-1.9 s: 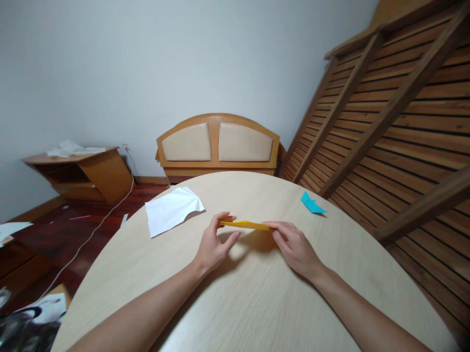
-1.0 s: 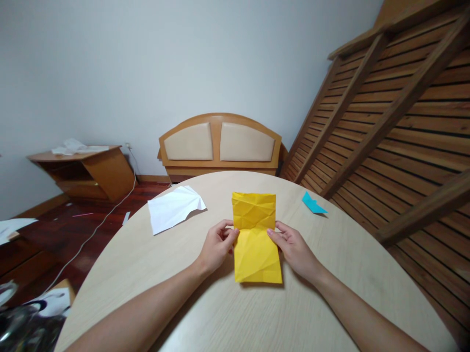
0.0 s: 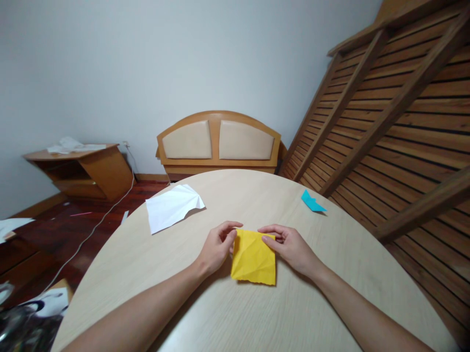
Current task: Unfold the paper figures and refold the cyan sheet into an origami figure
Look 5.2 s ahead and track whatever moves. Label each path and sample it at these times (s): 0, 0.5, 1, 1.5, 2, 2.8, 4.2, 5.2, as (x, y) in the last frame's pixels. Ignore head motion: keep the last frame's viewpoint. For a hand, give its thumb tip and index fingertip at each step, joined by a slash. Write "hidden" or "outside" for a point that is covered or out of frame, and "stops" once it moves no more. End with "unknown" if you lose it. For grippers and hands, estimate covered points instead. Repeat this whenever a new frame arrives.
yellow paper sheet: (254, 257) (259, 278) (257, 258) (255, 245) (253, 266) (250, 268) (259, 239) (251, 241)
left hand: (240, 232)/(244, 229) (252, 246)/(251, 252) (245, 235)/(243, 239) (241, 228)/(239, 230) (243, 233)/(244, 239) (248, 238)/(244, 245) (250, 237)/(245, 236) (235, 229)/(236, 226)
right hand: (259, 237)/(255, 234) (253, 246)/(251, 249) (262, 232)/(258, 225) (262, 230)/(261, 232) (257, 245)/(256, 249) (257, 243)/(257, 249) (271, 222)/(268, 225) (261, 233)/(258, 227)

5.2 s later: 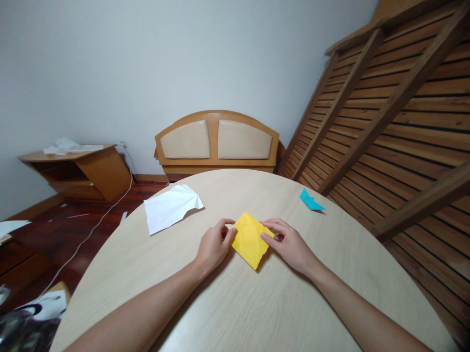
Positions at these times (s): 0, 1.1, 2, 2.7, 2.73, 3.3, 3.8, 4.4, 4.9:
yellow paper sheet: (250, 241) (250, 256) (252, 247) (262, 259) (262, 259) (268, 263) (272, 274) (273, 279) (283, 268)
left hand: (235, 229)/(235, 225) (239, 236)/(245, 235) (240, 255)/(247, 253) (236, 228)/(234, 224) (237, 228)/(235, 225) (230, 233)/(235, 237) (235, 237)/(244, 232) (247, 245)/(243, 250) (237, 232)/(233, 242)
right hand: (260, 232)/(257, 226) (262, 238)/(258, 238) (263, 254)/(253, 245) (261, 239)/(256, 243) (262, 239)/(256, 243) (269, 240)/(259, 238) (262, 243)/(258, 237) (259, 246)/(257, 245) (270, 241)/(270, 238)

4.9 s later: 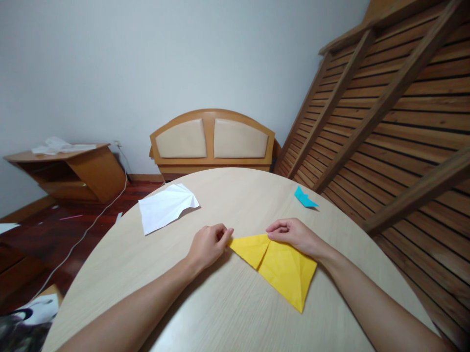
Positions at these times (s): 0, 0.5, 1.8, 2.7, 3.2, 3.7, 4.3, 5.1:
yellow paper sheet: (278, 264) (274, 283) (255, 234) (247, 236) (246, 233) (247, 233) (247, 232) (245, 230)
left hand: (232, 230)/(229, 240) (254, 251)/(249, 261) (237, 226)/(237, 231) (224, 237)/(236, 240) (237, 244)/(242, 244) (239, 246)/(247, 239) (242, 248)/(249, 241) (234, 244)/(240, 244)
right hand: (265, 237)/(265, 235) (256, 251)/(258, 249) (269, 225)/(262, 217) (268, 240)/(256, 239) (262, 243)/(256, 243) (257, 232)/(255, 223) (254, 245)/(255, 224) (252, 253)/(246, 235)

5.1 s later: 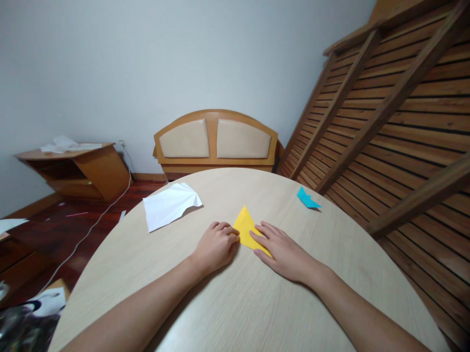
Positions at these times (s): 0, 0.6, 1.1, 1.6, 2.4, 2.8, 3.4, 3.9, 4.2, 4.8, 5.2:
yellow paper sheet: (247, 230) (247, 230) (249, 237) (248, 240) (249, 232) (244, 229) (244, 226) (246, 234) (250, 236) (255, 236) (252, 233)
left hand: (236, 243)/(242, 244) (241, 243)/(240, 241) (242, 245)/(241, 240) (238, 243)/(246, 245) (242, 242)/(244, 243) (238, 232)/(242, 233) (241, 231)/(230, 208) (236, 231)/(237, 213) (237, 233)/(241, 216) (238, 237)/(243, 220) (236, 229)/(243, 224)
right hand: (254, 252)/(248, 234) (260, 274)/(254, 269) (268, 246)/(256, 240) (263, 244)/(254, 231) (260, 238)/(255, 230) (251, 234)/(250, 232) (257, 227)/(247, 225) (258, 225)/(250, 223) (259, 224)/(253, 219) (261, 221)/(263, 222) (257, 222)/(251, 219)

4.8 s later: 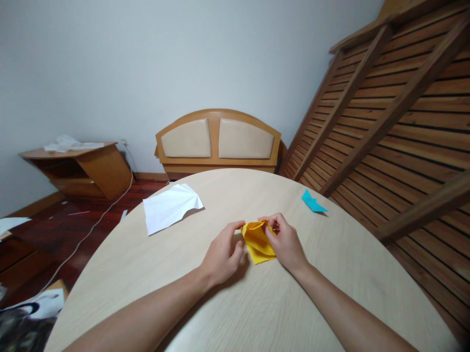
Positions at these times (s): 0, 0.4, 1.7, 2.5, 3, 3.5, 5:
yellow paper sheet: (258, 242) (255, 239) (273, 249) (267, 243) (266, 246) (263, 247) (248, 220)
left hand: (240, 243)/(246, 225) (238, 234)/(246, 229) (251, 251)/(255, 242) (249, 250)/(254, 243) (250, 247)/(252, 226) (251, 242)/(250, 231) (237, 222)/(231, 223)
right hand: (265, 226)/(267, 227) (260, 227)/(254, 224) (283, 245)/(278, 225) (276, 232)/(270, 227) (272, 237)/(266, 231) (272, 238)/(263, 220) (265, 232)/(268, 222)

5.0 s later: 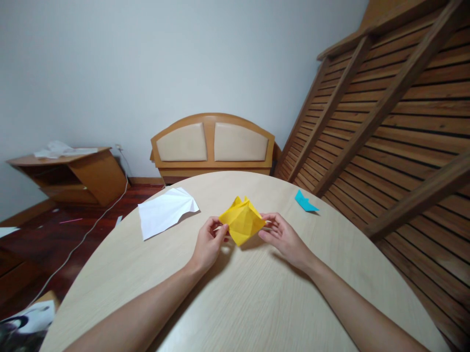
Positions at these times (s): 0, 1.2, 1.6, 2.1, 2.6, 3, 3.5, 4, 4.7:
yellow paper sheet: (242, 221) (246, 236) (250, 257) (243, 257) (251, 251) (252, 251) (247, 248) (251, 252) (240, 238)
left hand: (231, 223)/(226, 224) (239, 232)/(235, 231) (239, 236)/(232, 219) (235, 243)/(237, 231) (246, 263)/(248, 237) (246, 262)/(246, 238) (245, 264)/(248, 240) (247, 270)/(254, 249) (240, 255)/(239, 234)
right hand: (258, 231)/(261, 222) (256, 231)/(255, 229) (254, 237)/(252, 232) (242, 260)/(238, 239) (247, 264)/(246, 229) (247, 270)/(249, 228) (248, 263)/(244, 235) (251, 256)/(243, 230) (247, 279)/(243, 248)

